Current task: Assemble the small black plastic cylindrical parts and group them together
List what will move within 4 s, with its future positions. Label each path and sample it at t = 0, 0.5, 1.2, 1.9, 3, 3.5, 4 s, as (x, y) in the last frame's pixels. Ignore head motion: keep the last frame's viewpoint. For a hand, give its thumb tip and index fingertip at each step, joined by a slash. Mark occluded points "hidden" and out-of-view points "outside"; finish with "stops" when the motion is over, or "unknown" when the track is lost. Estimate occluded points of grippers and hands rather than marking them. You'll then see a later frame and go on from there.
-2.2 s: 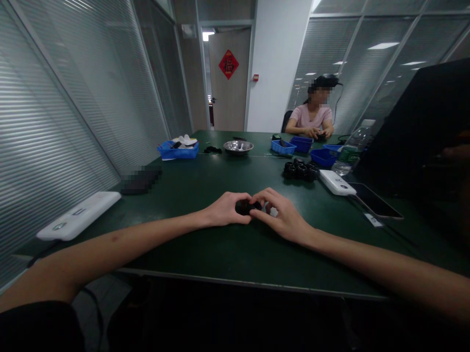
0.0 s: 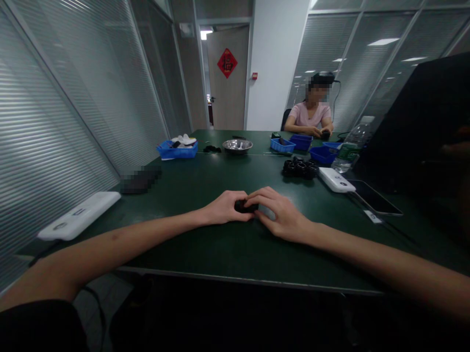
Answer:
small black plastic cylindrical part: (246, 206) (245, 207) (247, 204) (246, 205) (246, 204) (253, 198) (254, 204)
left hand: (253, 217)/(248, 212) (253, 217)/(251, 210) (252, 218)/(254, 204) (254, 218)/(256, 200) (254, 218)/(252, 205) (253, 202)/(255, 196) (254, 209)/(260, 204)
right hand: (255, 213)/(245, 208) (255, 212)/(246, 205) (251, 212)/(253, 196) (254, 213)/(253, 195) (251, 210)/(254, 200) (259, 206)/(260, 195) (261, 210)/(255, 200)

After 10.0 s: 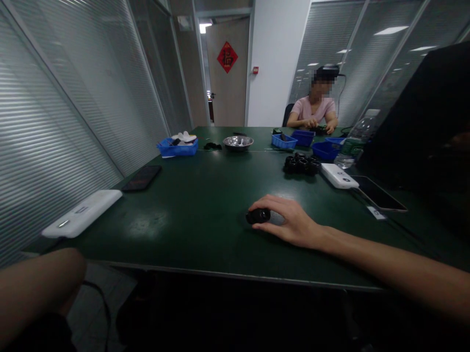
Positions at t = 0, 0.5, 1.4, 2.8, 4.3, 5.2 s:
right hand: (257, 228)/(251, 213) (256, 231)/(250, 215) (254, 235)/(248, 219) (263, 217)/(256, 205) (266, 218)/(255, 208) (267, 219)/(257, 208)

